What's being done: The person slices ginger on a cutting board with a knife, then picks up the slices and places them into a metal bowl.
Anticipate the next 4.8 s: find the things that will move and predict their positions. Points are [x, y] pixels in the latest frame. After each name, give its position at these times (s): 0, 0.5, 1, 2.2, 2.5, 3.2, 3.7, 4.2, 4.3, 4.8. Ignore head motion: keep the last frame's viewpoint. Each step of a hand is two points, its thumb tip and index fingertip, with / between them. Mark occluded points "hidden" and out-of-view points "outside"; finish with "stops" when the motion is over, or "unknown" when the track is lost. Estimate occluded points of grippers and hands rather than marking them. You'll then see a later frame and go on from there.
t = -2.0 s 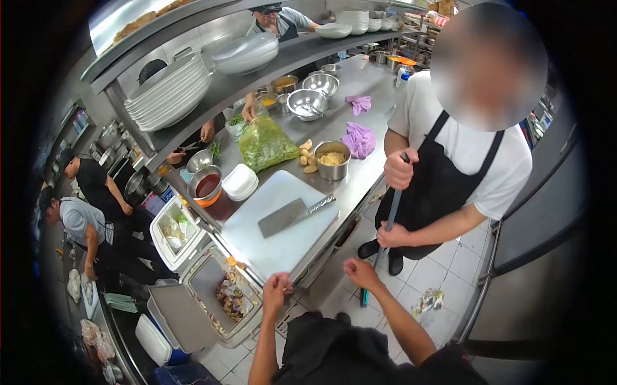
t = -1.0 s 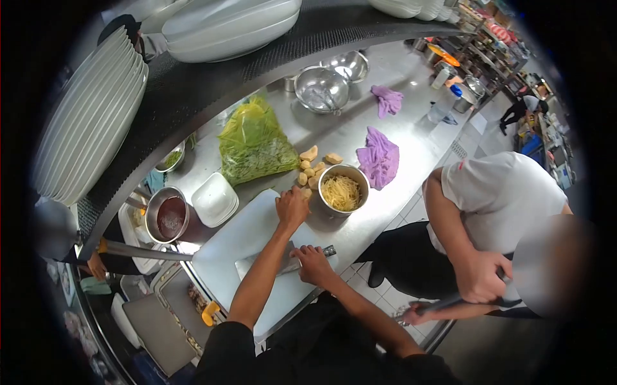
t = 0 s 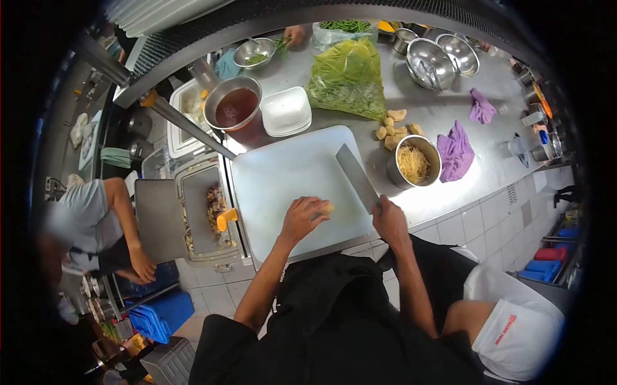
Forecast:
steel cleaver: [359, 181] [347, 180] [340, 181] [362, 205] [363, 217] [357, 219] [357, 220] [362, 217] [373, 215] [369, 218]
peeled ginger chunk: [326, 208] [323, 210] [322, 219] [338, 211] [340, 214] [340, 213] [340, 213] [338, 213] [339, 211] [316, 222]
left hand: [325, 216]/[325, 202] [326, 224]/[322, 206] [316, 228]/[316, 219] [342, 212]/[342, 210] [339, 214]/[341, 205] [339, 215]/[342, 207] [338, 214]/[341, 205] [344, 216]/[344, 205] [344, 221]/[343, 208] [318, 237]/[321, 214]
right hand: [374, 207]/[380, 203] [361, 215]/[365, 204] [356, 212]/[357, 203] [374, 244]/[374, 236] [372, 258]/[374, 249] [366, 261]/[367, 252] [367, 260]/[369, 253] [368, 248]/[373, 242] [376, 246]/[382, 240] [376, 249]/[380, 241]

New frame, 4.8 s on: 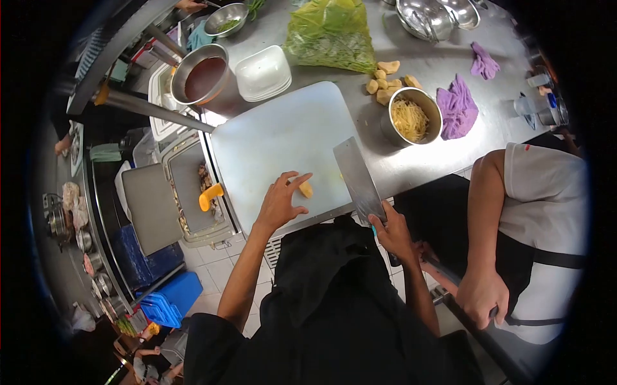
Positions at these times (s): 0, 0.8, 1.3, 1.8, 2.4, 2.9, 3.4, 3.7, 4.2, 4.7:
steel cleaver: [361, 183] [352, 207] [359, 217] [363, 186] [359, 190] [358, 192] [356, 193] [355, 192] [353, 193] [351, 195]
left hand: [307, 207]/[308, 181] [340, 188]/[339, 184] [337, 152]/[337, 151] [337, 178]/[341, 175] [335, 180]/[344, 173] [334, 181]/[343, 172] [332, 181]/[341, 173] [331, 183]/[339, 174] [329, 182]/[337, 173] [326, 184]/[333, 176]
right hand: [372, 217]/[376, 207] [377, 236]/[365, 219] [383, 251]/[378, 237] [374, 221]/[377, 210] [374, 229]/[374, 219] [371, 231]/[373, 224] [372, 229]/[372, 221] [371, 228]/[371, 223] [370, 232]/[370, 225] [364, 230]/[368, 227]

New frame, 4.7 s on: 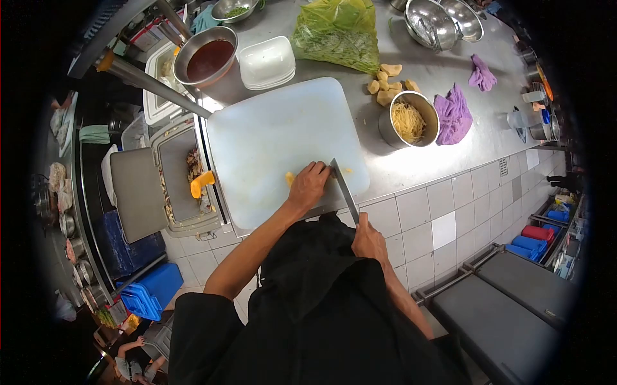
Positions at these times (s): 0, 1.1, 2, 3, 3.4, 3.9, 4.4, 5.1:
steel cleaver: [346, 192] [364, 191] [350, 197] [436, 162] [362, 172] [360, 176] [350, 184] [351, 189]
peeled ginger chunk: [290, 178] [290, 178] [290, 178] [290, 178] [298, 183] [336, 173] stops
left hand: [322, 179]/[329, 171] [314, 159]/[313, 161] [339, 197]/[330, 174] [270, 157]/[269, 152] [306, 195]/[301, 172] [338, 184]/[335, 164] [335, 177]/[339, 168] [333, 177]/[335, 171]
right hand: [357, 227]/[362, 224] [372, 221]/[378, 211] [356, 217]/[357, 211] [434, 191]/[437, 185] [373, 206]/[379, 195] [372, 211]/[374, 200] [365, 228]/[364, 211] [364, 230]/[363, 217]

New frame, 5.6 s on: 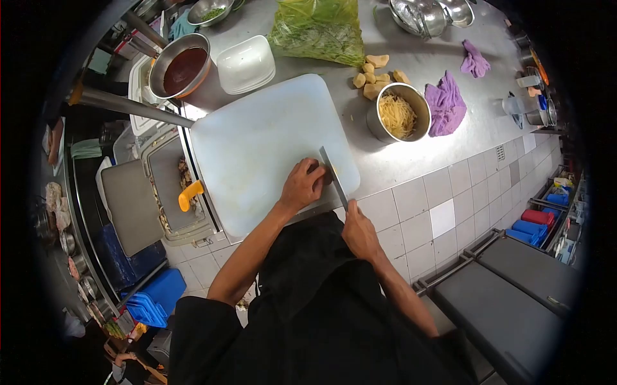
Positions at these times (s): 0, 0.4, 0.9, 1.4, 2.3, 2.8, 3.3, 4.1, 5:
steel cleaver: [335, 180] [335, 180] [333, 177] [335, 181] [307, 193] hidden hidden [338, 196] [334, 179]
thin ginger slice: hidden hidden hidden hidden [394, 191] [379, 188] [373, 184] [346, 166] hidden
left hand: [321, 180]/[324, 172] [321, 179]/[323, 172] [319, 179]/[321, 173] [332, 192]/[330, 171] [334, 179]/[326, 164] [326, 167]/[325, 156] [329, 167]/[331, 157] [322, 181]/[334, 169] [318, 182]/[319, 175]
right hand: [350, 221]/[351, 212] [349, 221]/[351, 213] [345, 214]/[347, 205] [336, 220]/[343, 206] [391, 218]/[393, 219] [374, 190]/[376, 191] [368, 195]/[368, 198] [345, 166]/[345, 162] [345, 210]/[349, 199]

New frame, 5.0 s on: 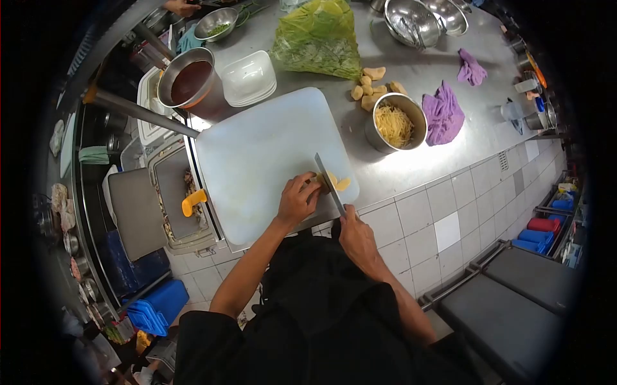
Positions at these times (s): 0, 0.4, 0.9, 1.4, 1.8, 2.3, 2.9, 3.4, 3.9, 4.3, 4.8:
right hand: [343, 217]/[348, 207] [353, 241]/[353, 225] [348, 236]/[348, 224] [343, 228]/[343, 212] [352, 239]/[352, 226] [348, 229]/[347, 218] [344, 227]/[348, 223] [352, 237]/[351, 227] [351, 239]/[351, 226] [348, 232]/[348, 221] [345, 230]/[348, 221]

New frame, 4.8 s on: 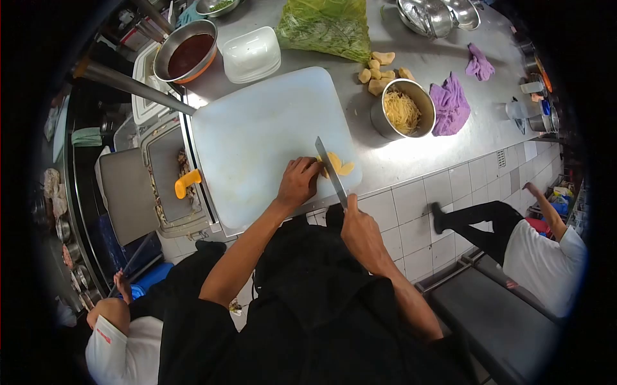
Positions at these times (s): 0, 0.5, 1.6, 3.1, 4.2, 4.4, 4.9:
right hand: [348, 217]/[352, 208] [347, 213]/[349, 204] [345, 208]/[350, 205] [344, 214]/[350, 209] [352, 222]/[351, 209] [348, 216]/[352, 211] [343, 207]/[343, 196]

